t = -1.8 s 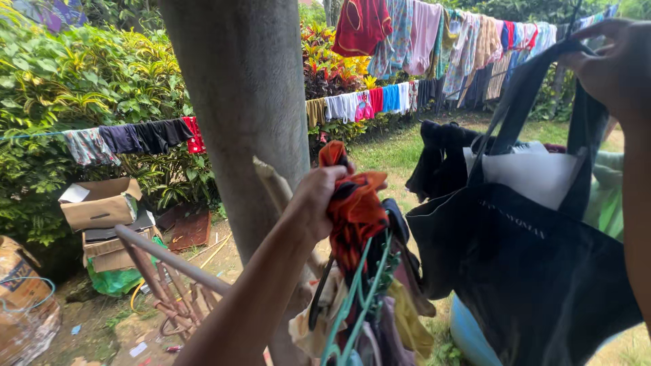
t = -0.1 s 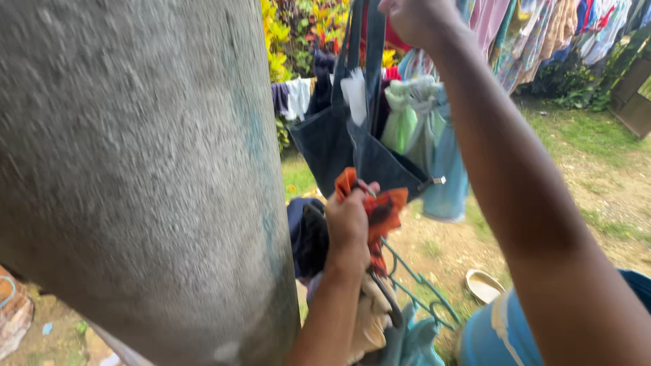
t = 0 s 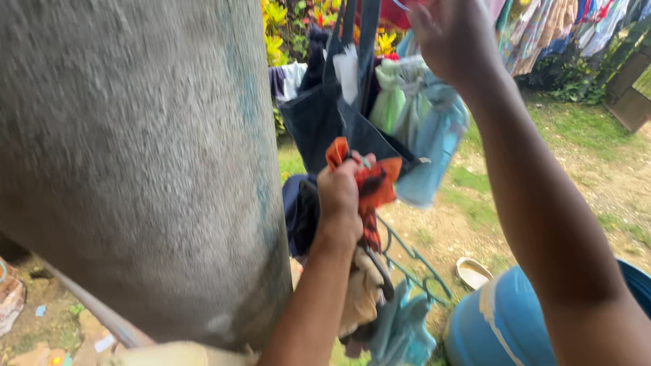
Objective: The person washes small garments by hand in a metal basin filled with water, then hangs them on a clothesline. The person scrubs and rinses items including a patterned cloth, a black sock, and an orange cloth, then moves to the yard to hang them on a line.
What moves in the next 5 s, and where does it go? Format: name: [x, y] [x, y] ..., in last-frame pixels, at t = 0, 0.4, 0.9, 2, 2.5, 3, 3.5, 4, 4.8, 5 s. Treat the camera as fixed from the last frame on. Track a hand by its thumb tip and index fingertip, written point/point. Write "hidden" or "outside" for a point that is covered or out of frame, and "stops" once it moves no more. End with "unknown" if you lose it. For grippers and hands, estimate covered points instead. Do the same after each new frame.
green clip hanger with small garments: [405, 295] [412, 300] [440, 207] [284, 112] stops
black hanger with underwear: [358, 285] [367, 286] [366, 350] [354, 302] [374, 226] [399, 271] [339, 153] [324, 69] [498, 185] [482, 269]
orange and black flame-patterned cloth: [371, 188] [378, 179] [389, 227] [378, 178] [398, 110] [410, 228] [361, 339] [325, 336] [283, 316] [343, 317]
left hand: [356, 162]/[357, 161] [364, 142]/[364, 136] [377, 181]/[381, 185] [365, 134]/[369, 131] [375, 65]/[372, 65] [364, 178]/[376, 158] [278, 296]/[291, 318] [342, 274]/[354, 277] [317, 181]/[321, 173] [433, 211]/[456, 209]

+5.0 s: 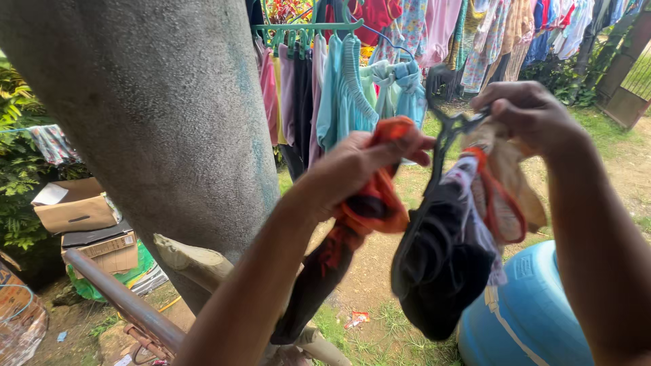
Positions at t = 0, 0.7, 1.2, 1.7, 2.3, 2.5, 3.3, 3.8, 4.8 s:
black hanger with underwear: [463, 219] [378, 123] [356, 60] hidden hidden hidden hidden hidden hidden
orange and black flame-patterned cloth: [356, 224] [396, 175] [367, 206] [356, 239] [366, 210] [416, 236] outside hidden hidden
left hand: [412, 136]/[429, 145] [393, 84]/[403, 89] [375, 97]/[391, 94] [354, 165]/[377, 177] [341, 147]/[355, 135] [397, 161]/[406, 145] outside unknown
right hand: [495, 109]/[479, 113] [445, 157]/[441, 137] [409, 10]/[411, 16] unknown

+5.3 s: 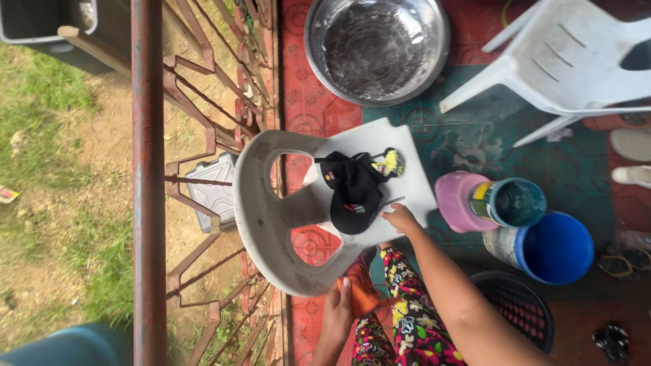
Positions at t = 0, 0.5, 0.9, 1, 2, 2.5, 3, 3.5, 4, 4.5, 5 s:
orange and black flame-patterned cloth: [363, 292] [368, 263] [379, 230] [377, 230] [379, 260] [370, 339] outside outside outside outside outside
black baseball cap: [354, 201] [353, 233] [363, 217] [363, 217] [363, 217] [361, 232] outside outside outside outside outside
black sock: [351, 166] [351, 166] [351, 166] [351, 166] [376, 181] [375, 224] outside outside outside outside outside
black sock: hidden [364, 185] [364, 185] [364, 185] [383, 189] hidden hidden hidden hidden hidden hidden
small yellow-green patterned cloth: [388, 163] [388, 163] [388, 169] [392, 164] [406, 192] [374, 277] outside outside outside outside outside
left hand: [347, 282]/[356, 292] [358, 249]/[363, 261] [366, 232]/[373, 244] [366, 234]/[373, 248] [366, 262]/[377, 265] [359, 360]/[372, 359] outside outside outside outside outside
right hand: [380, 214]/[391, 207] [371, 229]/[364, 219] [390, 176]/[387, 167] [395, 172]/[393, 165] [381, 175]/[382, 171] [382, 226]/[384, 214] outside outside outside outside outside

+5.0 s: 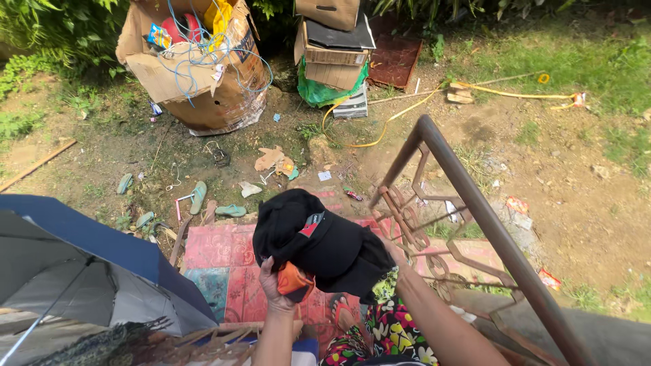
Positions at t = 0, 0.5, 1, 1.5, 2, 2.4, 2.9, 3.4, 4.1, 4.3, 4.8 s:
orange and black flame-patterned cloth: [294, 281] [309, 178] [299, 104] [305, 85] outside outside outside outside outside outside outside
black baseball cap: [310, 242] [299, 133] [332, 58] [345, 43] outside outside outside outside outside outside outside
black sock: [364, 269] [359, 166] [385, 92] [385, 87] outside outside outside outside outside outside outside
small yellow-green patterned cloth: [386, 286] [376, 180] [398, 106] [399, 101] outside outside outside outside outside outside hidden
left hand: [271, 255]/[287, 239] [269, 148]/[285, 135] [279, 81]/[299, 83] [292, 43]/[304, 49] outside outside outside outside outside outside outside
right hand: [371, 239]/[361, 240] [360, 146]/[355, 152] [391, 75]/[385, 76] [395, 71]/[390, 75] outside outside outside outside outside outside outside

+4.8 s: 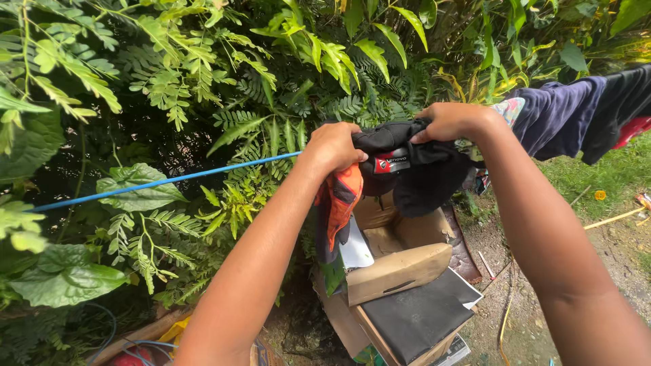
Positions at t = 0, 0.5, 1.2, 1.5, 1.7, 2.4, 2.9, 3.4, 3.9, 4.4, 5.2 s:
orange and black flame-patterned cloth: [339, 208] [332, 225] [297, 266] [283, 294] [266, 303] [260, 222] [100, 267] stops
black baseball cap: [390, 155] [393, 149] [340, 143] stops
black sock: [427, 181] [443, 179] [409, 277] [340, 298] [383, 242] [316, 137] [303, 272] [276, 269] [249, 266] [204, 215] [160, 215]
black sock: hidden hidden hidden hidden hidden hidden [216, 355] [240, 332] hidden hidden outside
small yellow-green patterned cloth: hidden hidden hidden hidden hidden hidden [326, 274] [326, 272] [302, 227] [270, 259] [217, 312]
left hand: [366, 161]/[355, 131] [367, 153]/[348, 123] [333, 148]/[323, 126] [299, 207]/[299, 177] [231, 246]/[237, 210] [232, 155]/[208, 122] [257, 245]/[286, 216] [269, 282]/[279, 264] [256, 306]/[262, 300] [208, 214]/[219, 230] [184, 323]/[184, 289]
right hand: [414, 143]/[420, 119] [421, 142]/[428, 114] [356, 246]/[355, 218] [336, 252]/[338, 242] [363, 212]/[374, 203] [299, 99]/[323, 67] [287, 192]/[292, 196] [290, 211]/[303, 214] [247, 203]/[247, 188] [182, 139]/[166, 108] [175, 287]/[187, 285]

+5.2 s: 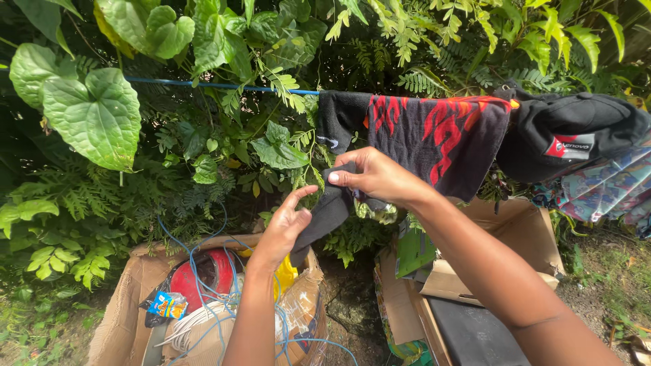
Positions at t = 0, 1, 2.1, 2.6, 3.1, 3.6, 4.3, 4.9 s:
black sock: [325, 211] [257, 111] [254, 102] [243, 108] [243, 108] [243, 108] hidden hidden
small yellow-green patterned cloth: [376, 209] hidden [326, 148] [275, 113] [242, 122] [244, 84] hidden hidden
left hand: [312, 211]/[314, 188] [283, 128]/[269, 111] [265, 117]/[259, 117] [270, 117]/[280, 116] [239, 128]/[244, 132] [231, 176]/[211, 164] outside/[449, 362] outside
right hand: [329, 179]/[332, 184] [292, 49]/[305, 25] [319, 128]/[297, 111] [289, 89]/[286, 68] [275, 100]/[274, 95] [343, 141]/[332, 131] outside outside

